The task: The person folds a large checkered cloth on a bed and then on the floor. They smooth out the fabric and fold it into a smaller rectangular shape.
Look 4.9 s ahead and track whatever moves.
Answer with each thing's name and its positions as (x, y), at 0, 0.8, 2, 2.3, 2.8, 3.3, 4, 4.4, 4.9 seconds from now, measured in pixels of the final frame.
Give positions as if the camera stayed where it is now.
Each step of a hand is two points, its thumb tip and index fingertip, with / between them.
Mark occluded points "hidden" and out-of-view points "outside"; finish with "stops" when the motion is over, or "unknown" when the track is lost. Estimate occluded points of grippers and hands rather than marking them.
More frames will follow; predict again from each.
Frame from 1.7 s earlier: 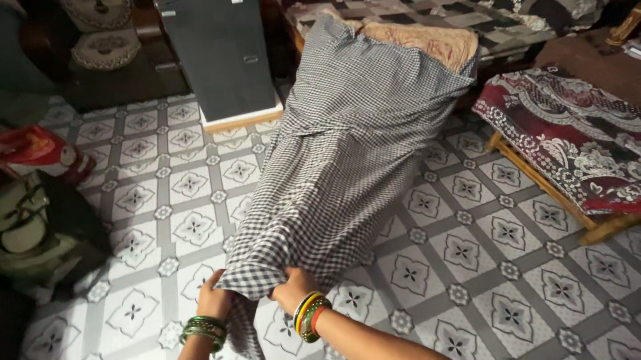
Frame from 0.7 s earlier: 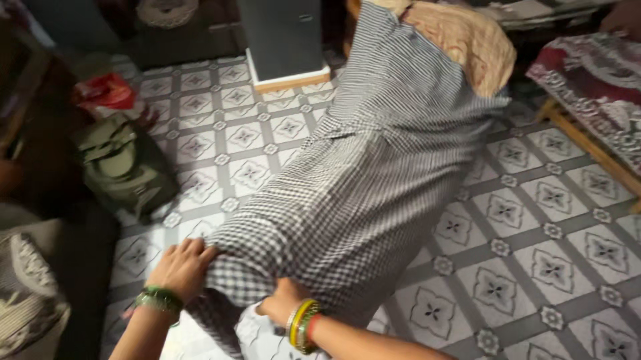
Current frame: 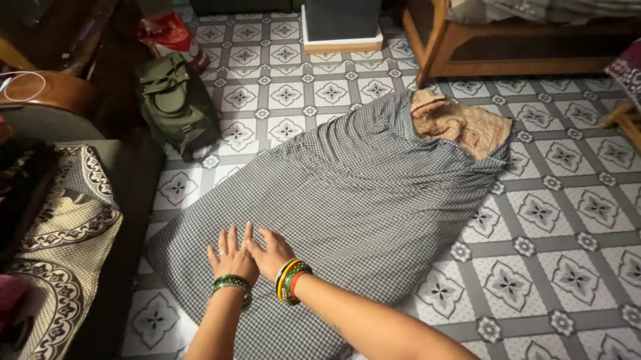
black and white checkered cloth cover: (325, 215) (325, 215) (325, 215) (325, 215) (274, 178) (283, 210) (306, 193) (332, 196) (327, 199)
left hand: (250, 254)/(248, 223) (260, 224)/(248, 195) (250, 276)/(236, 259) (269, 274)/(251, 268) (272, 273)/(252, 273) (266, 272)/(258, 275) (274, 250)/(276, 251) (211, 266)/(211, 281) (208, 292)/(201, 310)
right hand: (248, 243)/(262, 229) (248, 220)/(257, 209) (252, 272)/(244, 273) (268, 267)/(263, 268) (276, 258)/(280, 254) (287, 266)/(282, 252) (283, 253)/(284, 253) (256, 269)/(264, 260) (247, 288)/(240, 280)

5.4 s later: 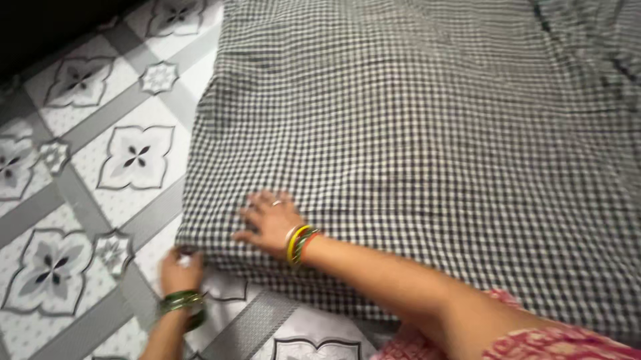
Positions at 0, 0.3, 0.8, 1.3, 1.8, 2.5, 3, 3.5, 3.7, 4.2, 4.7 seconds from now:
black and white checkered cloth cover: (421, 145) (389, 153) (402, 150) (435, 130) (440, 131) (427, 135) (421, 132) (416, 131) (412, 127) (418, 123) (418, 127)
left hand: (194, 254)/(179, 248) (185, 265)/(196, 261) (118, 186)/(125, 183) (344, 220)/(328, 181) (250, 199)/(241, 184) (177, 206)/(182, 219) (281, 244)/(269, 220) (219, 228)/(229, 236) (226, 257)/(232, 260) (291, 285)/(274, 255) (312, 272)/(306, 246)
right hand: (236, 239)/(242, 212) (243, 242)/(248, 213) (228, 219)/(230, 191) (334, 86)/(306, 108) (285, 120)/(287, 142) (268, 123)/(263, 136) (269, 169)/(269, 188) (286, 110)/(285, 136) (267, 128)/(281, 158) (331, 145)/(329, 168) (287, 187)/(312, 179)

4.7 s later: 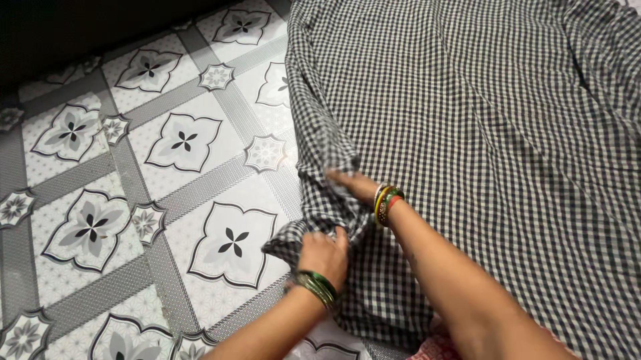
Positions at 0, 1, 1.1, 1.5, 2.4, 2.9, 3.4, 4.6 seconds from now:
black and white checkered cloth cover: (466, 160) (458, 149) (452, 154) (447, 173) (442, 167) (433, 163) (443, 153) (482, 174)
left hand: (337, 253)/(337, 229) (237, 200)/(244, 204) (231, 221)/(231, 227) (220, 209)/(212, 201) (277, 200)/(265, 193) (298, 160)/(286, 141) (348, 187)/(331, 161) (294, 201)/(298, 208)
right hand: (335, 172)/(355, 175) (297, 135)/(302, 142) (305, 163)/(311, 168) (337, 196)/(342, 186) (347, 195)/(361, 176) (338, 192)/(348, 171) (369, 159)/(379, 142) (308, 265)/(321, 222)

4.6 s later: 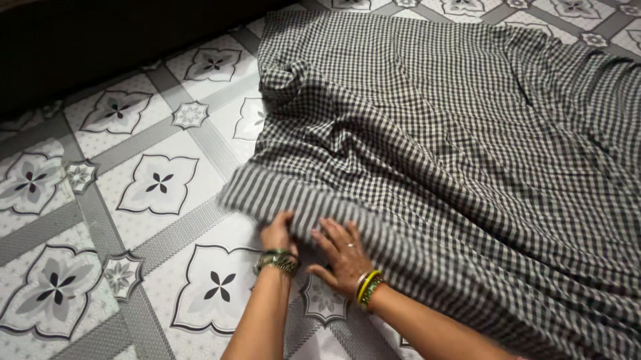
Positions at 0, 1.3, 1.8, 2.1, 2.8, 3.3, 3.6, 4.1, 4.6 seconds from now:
black and white checkered cloth cover: (451, 170) (445, 181) (452, 183) (451, 183) (449, 179) (435, 174) (443, 175) stops
left hand: (290, 211)/(294, 218) (268, 195)/(282, 197) (330, 199)/(330, 194) (334, 191)/(331, 196) (315, 196)/(318, 193) (275, 203)/(284, 199) (282, 208)/(286, 211) (253, 199)/(260, 207) (273, 219)/(285, 223)
right hand: (310, 265)/(318, 224) (331, 181)/(323, 205) (352, 174)/(347, 193) (363, 150)/(360, 172) (348, 133)/(341, 158) (325, 175)/(322, 201) (298, 191)/(301, 209) (340, 189)/(341, 204) (296, 201)/(295, 218)

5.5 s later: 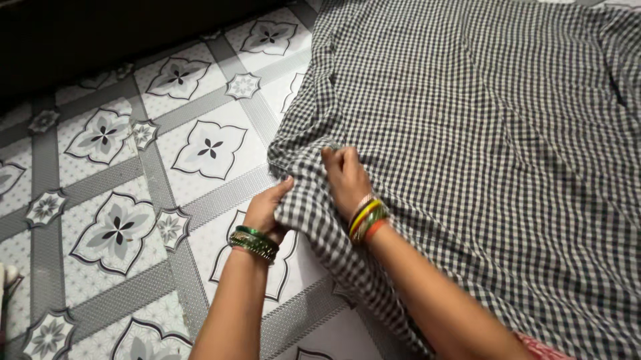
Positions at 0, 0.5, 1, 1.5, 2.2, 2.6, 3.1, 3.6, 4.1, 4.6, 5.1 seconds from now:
black and white checkered cloth cover: (471, 170) (466, 177) (475, 172) (480, 172) (499, 167) (505, 157) (512, 154) (478, 166) (461, 159) (475, 152) (484, 155)
left hand: (294, 179)/(304, 184) (297, 178)/(309, 184) (313, 212)/(317, 206) (320, 206)/(310, 222) (303, 120)/(310, 145) (380, 56)/(396, 65) (283, 95)/(297, 94) (282, 204)/(279, 218) (281, 215)/(265, 226) (274, 220)/(247, 228) (279, 211)/(261, 195)
right hand: (327, 152)/(334, 168) (347, 182)/(343, 194) (355, 185)/(349, 200) (334, 203)/(328, 214) (408, 221)/(405, 198) (454, 143)/(453, 136) (387, 186)/(383, 176) (326, 258)/(340, 221) (330, 267)/(340, 229) (343, 255)/(335, 237) (332, 267)/(332, 237)

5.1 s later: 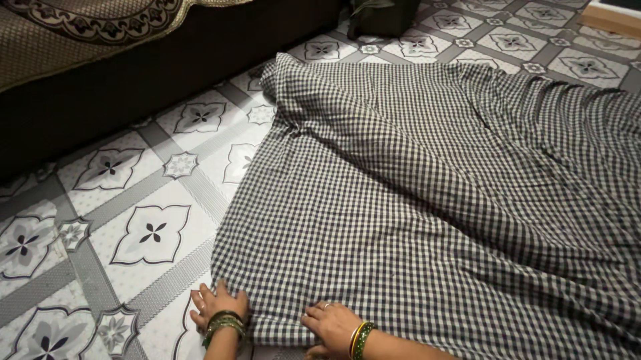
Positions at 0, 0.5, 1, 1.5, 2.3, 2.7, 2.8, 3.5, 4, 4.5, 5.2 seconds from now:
black and white checkered cloth cover: (431, 205) (406, 216) (410, 210) (429, 216) (447, 192) (444, 214) (443, 228) (439, 210) (442, 228) (454, 241) (483, 258)
left hand: (242, 297)/(219, 282) (245, 296)/(210, 281) (241, 293)/(231, 263) outside/(239, 353) (279, 307)/(277, 274) outside/(307, 350) outside (254, 320)/(251, 308) (267, 281)/(220, 267) (278, 281)/(237, 281) (249, 262)/(248, 263)
right hand: (308, 354)/(303, 317) (331, 305)/(339, 276) (328, 302)/(337, 276) (342, 292)/(350, 276) (351, 293)/(356, 272) (345, 276)/(363, 282) (342, 270)/(359, 270) (340, 294)/(346, 270) (346, 264)/(353, 232) (339, 283)/(346, 242) (367, 266)/(376, 234)

